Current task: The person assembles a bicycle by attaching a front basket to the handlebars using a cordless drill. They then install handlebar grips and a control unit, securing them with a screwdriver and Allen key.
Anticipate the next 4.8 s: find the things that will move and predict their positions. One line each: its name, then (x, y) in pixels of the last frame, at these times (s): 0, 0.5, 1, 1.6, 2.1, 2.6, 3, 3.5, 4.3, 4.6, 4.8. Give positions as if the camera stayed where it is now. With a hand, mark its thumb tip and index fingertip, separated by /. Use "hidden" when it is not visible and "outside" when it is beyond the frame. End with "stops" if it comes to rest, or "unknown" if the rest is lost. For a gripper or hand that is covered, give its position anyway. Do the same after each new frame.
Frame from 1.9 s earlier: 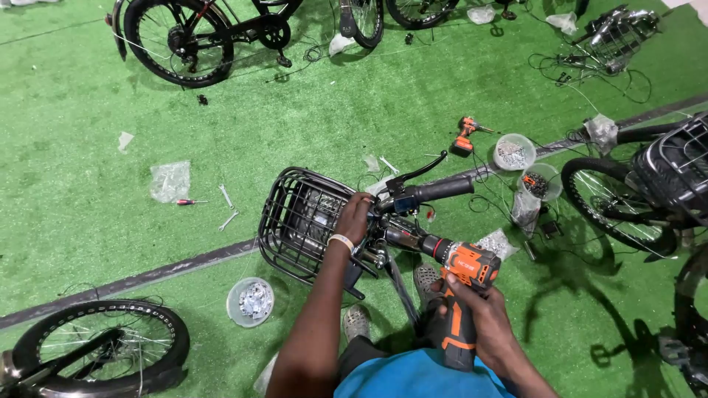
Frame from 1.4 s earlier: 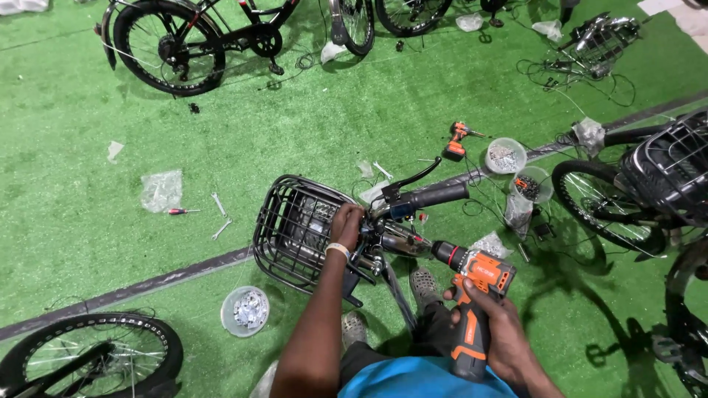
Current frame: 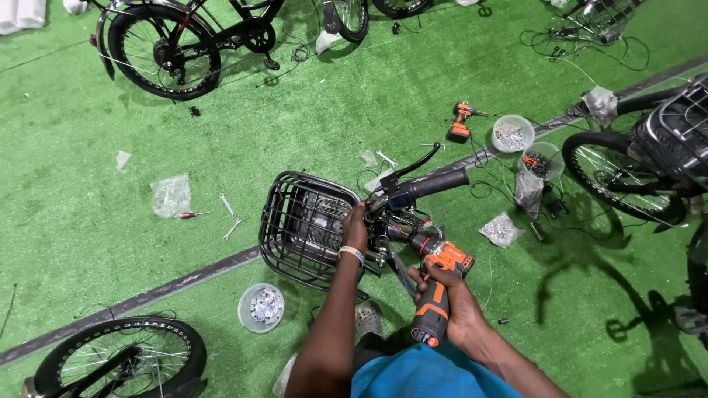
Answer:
orange and black cordless drill: (440, 273) (440, 275) (437, 275) (438, 275) (438, 277) (434, 283) (435, 282) (428, 287) (423, 286) (420, 286) (429, 278)
left hand: (361, 203)/(366, 202) (361, 203)/(362, 202) (360, 204)/(365, 204) (361, 206)/(363, 205) (361, 206)/(364, 206) (361, 206)/(364, 206) (361, 207)/(360, 205) (362, 205)/(362, 207) (364, 206)/(368, 210) (364, 196)/(354, 196) (360, 192)/(351, 189)
right hand: (426, 267)/(427, 264) (423, 272)/(426, 269) (421, 269)/(423, 269) (421, 269)/(423, 268) (421, 272)/(423, 269) (422, 269)/(424, 271) (422, 271)/(424, 269) (405, 280)/(407, 277) (411, 269)/(410, 276) (398, 279)/(402, 284) (406, 274)/(413, 281)

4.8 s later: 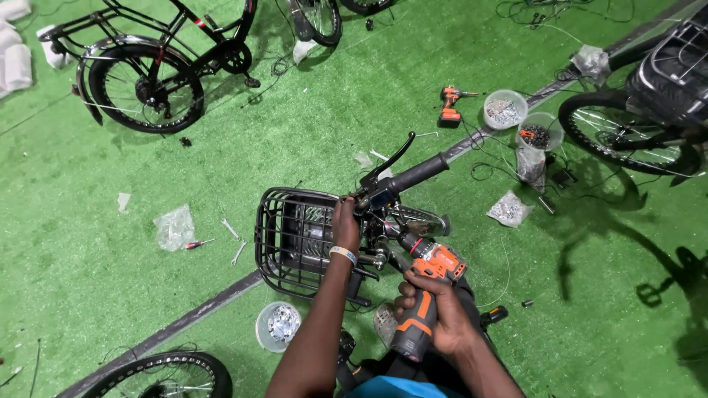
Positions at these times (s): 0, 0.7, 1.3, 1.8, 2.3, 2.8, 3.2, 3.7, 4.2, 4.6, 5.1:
orange and black cordless drill: (431, 276) (435, 270) (438, 261) (441, 241) (446, 218) (446, 208) (447, 195) (448, 202) (444, 206) (434, 194) (436, 190)
black bicycle with front basket: (361, 249) (362, 242) (364, 239) (364, 240) (364, 242) (361, 225) (355, 204) (342, 197) stops
left hand: (348, 198)/(342, 196) (344, 197)/(352, 195) (346, 204)/(357, 203) (343, 207)/(348, 198) (355, 205)/(347, 192) (353, 197)/(347, 186) (353, 181)/(349, 173) (355, 171)/(349, 167) (356, 169)/(348, 163) (360, 178)/(347, 169) (356, 168)/(350, 168)
right hand: (406, 276)/(415, 282) (414, 271)/(421, 274) (422, 269)/(424, 269) (432, 253)/(427, 251) (438, 232)/(433, 229) (440, 218)/(434, 218) (445, 206)/(438, 210) (446, 212)/(445, 219) (444, 217)/(441, 222) (441, 211)/(447, 219) (446, 204)/(448, 218)

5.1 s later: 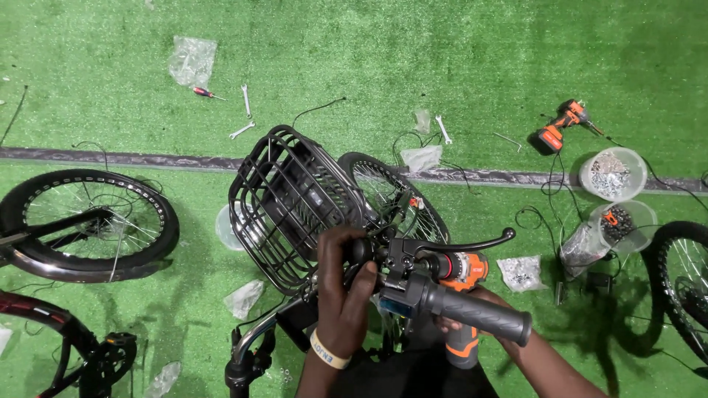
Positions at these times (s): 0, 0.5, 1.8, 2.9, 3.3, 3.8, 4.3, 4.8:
orange and black cordless drill: (462, 282) (460, 273) (479, 287) (490, 287) (486, 284) (488, 281) stops
black bicycle with front basket: (319, 285) (311, 288) (317, 284) (329, 291) (329, 289) (331, 294) (329, 294) (329, 302)
left hand: (371, 263)/(368, 241) (370, 275)/(362, 244) (351, 267)/(374, 239) (359, 264)/(386, 249) (361, 263)/(388, 248) stops
right hand: (460, 311)/(450, 325) (459, 316)/(446, 312) (465, 302)/(438, 307) (496, 317)/(477, 329) (487, 312)/(466, 329) (486, 311)/(475, 319) (489, 308)/(470, 315) (492, 324)/(471, 318)

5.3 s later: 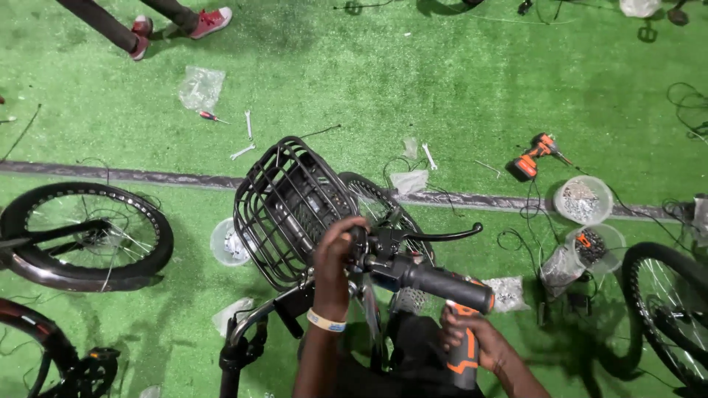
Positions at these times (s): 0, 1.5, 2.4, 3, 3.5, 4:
orange and black cordless drill: (464, 326) (474, 307) (473, 308) (474, 301) (476, 293) (478, 315)
black bicycle with front basket: (315, 282) (298, 316) (304, 324) (298, 339) (325, 337) (332, 342)
left hand: (346, 232)/(365, 221) (379, 236)/(385, 240) (380, 244)/(383, 251) (355, 218)/(363, 228) (356, 208)/(364, 217) (347, 209)/(355, 216)
right hand: (446, 320)/(453, 325) (425, 314)/(446, 288) (427, 314)/(447, 289) (425, 307)/(443, 290) (426, 297)/(447, 280) (429, 315)/(455, 288)

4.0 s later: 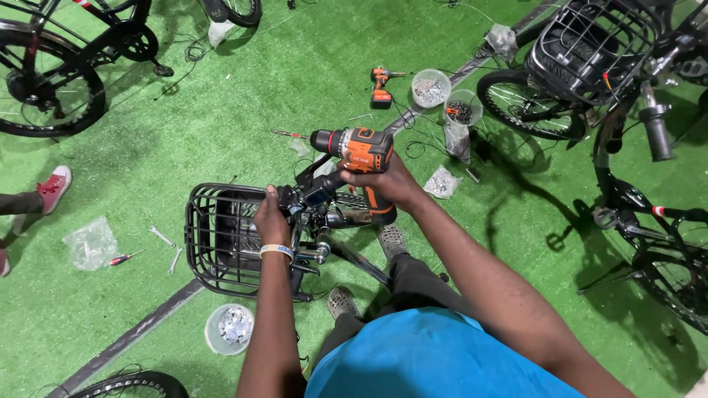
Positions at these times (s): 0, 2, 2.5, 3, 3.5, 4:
orange and black cordless drill: (365, 157) (598, 98) (589, 29) (693, 23) outside outside
black bicycle with front basket: (310, 243) (272, 267) (295, 261) (323, 254) (358, 245) (358, 245)
left hand: (270, 194)/(280, 196) (250, 217)/(253, 207) unknown
right hand: (343, 179)/(346, 157) (552, 132)/(553, 133) (546, 76)/(543, 85) (626, 72)/(620, 79) (707, 125)/(698, 134) outside/(689, 164)

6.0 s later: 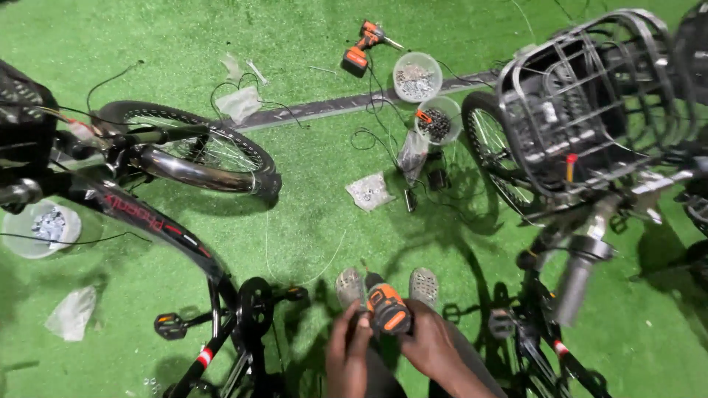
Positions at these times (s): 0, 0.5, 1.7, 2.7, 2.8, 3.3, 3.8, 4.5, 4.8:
orange and black cordless drill: (386, 307) (389, 234) (386, 239) (386, 239) (386, 239) (386, 239) (386, 239) hidden hidden
folding Allen key set: (409, 200) (409, 200) (396, 211) (366, 261) (370, 258) (376, 253) (376, 249) (366, 245) hidden
plastic bag with handlebar grips: (413, 156) (413, 156) (413, 156) (411, 155) (412, 156) (411, 159) (396, 151) (383, 216) (381, 241)
left hand: (367, 321)/(364, 303) (390, 260)/(384, 258) (388, 246)/(385, 245) (369, 258)/(373, 261) (375, 255)/(378, 256) (380, 250)/(381, 251) (385, 246)/(383, 244) (372, 241)/(367, 240) (370, 250)/(368, 246)
right hand: (401, 327)/(398, 302) (396, 246)/(397, 243) (390, 215)/(397, 217) (397, 163)/(402, 149) (400, 165)/(410, 151) (414, 159)/(416, 158) (404, 147)/(402, 145) (396, 215)/(395, 213) (380, 268)/(376, 257)

